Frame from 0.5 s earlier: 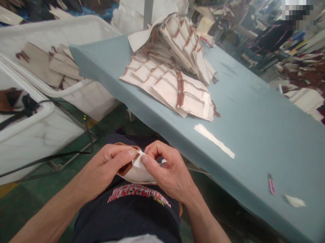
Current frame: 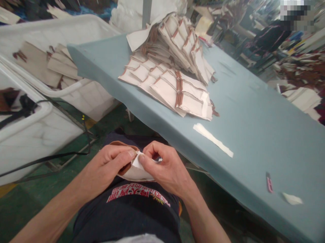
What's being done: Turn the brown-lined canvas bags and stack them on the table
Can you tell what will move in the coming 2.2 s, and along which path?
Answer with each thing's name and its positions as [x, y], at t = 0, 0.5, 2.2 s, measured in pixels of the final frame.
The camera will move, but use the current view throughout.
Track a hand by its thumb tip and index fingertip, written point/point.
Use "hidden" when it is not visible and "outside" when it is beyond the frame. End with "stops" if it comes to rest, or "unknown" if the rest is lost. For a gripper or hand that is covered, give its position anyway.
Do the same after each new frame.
brown-lined canvas bag: [132, 170] [133, 171] [134, 187]
white fabric strip: [138, 161] [139, 163] [141, 188]
right hand: [141, 159]/[148, 165] [137, 158]/[147, 165] [122, 175]/[134, 160]

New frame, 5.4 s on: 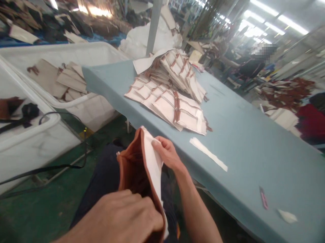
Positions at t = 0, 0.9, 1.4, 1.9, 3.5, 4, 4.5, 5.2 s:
brown-lined canvas bag: [142, 175] [145, 185] [146, 187] [144, 190] hidden hidden [143, 174] [144, 188]
white fabric strip: hidden [99, 172] hidden hidden hidden hidden [112, 161] [106, 162]
white fabric strip: [200, 121] [200, 121] [200, 121] [200, 121] [200, 121] [198, 113] [178, 130] [152, 159]
left hand: [156, 226]/[148, 224] [141, 176]/[142, 186] [143, 172]/[138, 189] [143, 172]/[134, 187] unknown
right hand: [149, 141]/[153, 151] [142, 177]/[152, 177] [143, 170]/[151, 179] [144, 170]/[148, 182] [200, 119]/[202, 119] [196, 115]/[200, 114] [179, 133]/[173, 130] [158, 173]/[149, 165]

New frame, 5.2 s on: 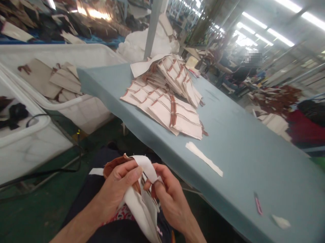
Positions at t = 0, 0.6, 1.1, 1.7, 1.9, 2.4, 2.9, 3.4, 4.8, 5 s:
brown-lined canvas bag: [136, 199] [140, 199] [139, 198] [138, 193] [136, 192] [135, 192] [138, 198] [137, 191] [124, 199] [121, 199]
white fabric strip: [96, 171] [102, 172] hidden hidden hidden hidden [104, 172] [103, 171] hidden hidden
white fabric strip: [147, 166] [146, 179] [146, 179] [145, 172] [140, 167] [150, 160] [164, 158] [179, 148] [133, 176] [132, 179]
left hand: [147, 169]/[149, 174] [143, 166]/[139, 176] [141, 161]/[135, 166] [138, 163]/[129, 164] [132, 162]/[120, 167] [127, 163]/[122, 171] [136, 172]/[131, 187] [134, 171]/[133, 176] [122, 172]/[118, 183] [119, 181]/[113, 202]
right hand: [152, 181]/[143, 172] [157, 192]/[151, 210] [159, 195]/[151, 211] [161, 179]/[155, 185] [164, 179]/[162, 195] [181, 156]/[177, 167] [195, 145]/[191, 149] [184, 135]/[181, 143] [138, 171]/[138, 180] [134, 177]/[134, 185]

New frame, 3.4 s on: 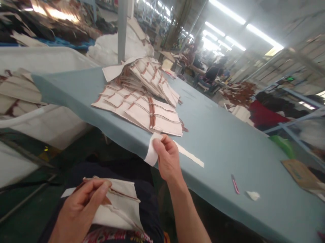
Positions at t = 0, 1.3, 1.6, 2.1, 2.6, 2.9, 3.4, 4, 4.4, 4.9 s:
brown-lined canvas bag: [114, 205] [96, 218] [93, 219] [91, 217] [92, 214] [97, 208] stops
white fabric strip: [152, 150] [108, 189] [108, 193] [102, 214] [107, 212] [106, 206] [106, 205] stops
left hand: [109, 183]/[110, 189] [91, 187]/[88, 202] [89, 199]/[84, 226] [95, 208]/[84, 239] [100, 193]/[98, 219] [102, 192]/[99, 217] [101, 192]/[104, 213] [99, 191]/[101, 212] [99, 193]/[96, 214] [101, 203]/[102, 209]
right hand: [153, 137]/[155, 144] [112, 182]/[116, 192] [108, 190]/[112, 199] [101, 203]/[111, 216] [108, 204]/[117, 220] [109, 198]/[117, 214] [111, 198]/[117, 211] [109, 199]/[116, 211] [109, 199]/[116, 208] [109, 198]/[117, 206]

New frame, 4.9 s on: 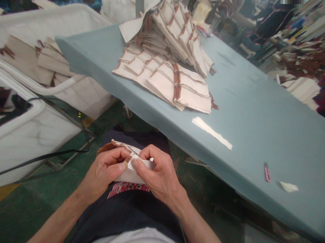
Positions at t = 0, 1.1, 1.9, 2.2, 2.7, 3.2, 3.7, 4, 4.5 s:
brown-lined canvas bag: [128, 167] [129, 169] [133, 170] [134, 171] [138, 179] [140, 174] [135, 179] [139, 179] [140, 176]
white fabric strip: [134, 163] [135, 163] [139, 170] [136, 165] [143, 171] [149, 165] [149, 177] [151, 178] [151, 172]
left hand: [129, 163]/[130, 168] [133, 166]/[132, 168] [130, 166]/[133, 176] [131, 158]/[133, 169] [133, 163]/[127, 164] [136, 157]/[134, 164] [136, 164]/[129, 173] [138, 161]/[133, 168] [134, 158]/[134, 162]
right hand: [135, 160]/[143, 168] [135, 161]/[143, 169] [129, 158]/[141, 168] [132, 151]/[141, 165] [130, 155]/[147, 163] [155, 136]/[151, 145] [122, 176]/[138, 154] [125, 164]/[155, 159] [135, 159]/[152, 159]

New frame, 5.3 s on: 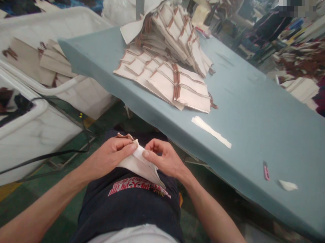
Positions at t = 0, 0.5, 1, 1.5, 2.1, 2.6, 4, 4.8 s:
brown-lined canvas bag: [136, 163] [136, 158] [136, 158] [133, 157] [133, 159] [132, 159] [128, 176] [134, 175]
white fabric strip: [144, 157] [146, 152] [145, 150] [143, 156] [142, 157] [144, 156] [141, 186] [143, 183]
left hand: [142, 147]/[131, 161] [143, 142]/[134, 158] [148, 149]/[140, 158] [143, 155]/[133, 164] [141, 159]/[141, 162] [136, 153]/[136, 158] unknown
right hand: [137, 152]/[145, 155] [139, 153]/[151, 162] [140, 155]/[150, 163] [140, 163]/[150, 170] [141, 164]/[148, 170] [145, 164]/[152, 171] [116, 168]/[120, 145] [122, 147]/[147, 155]

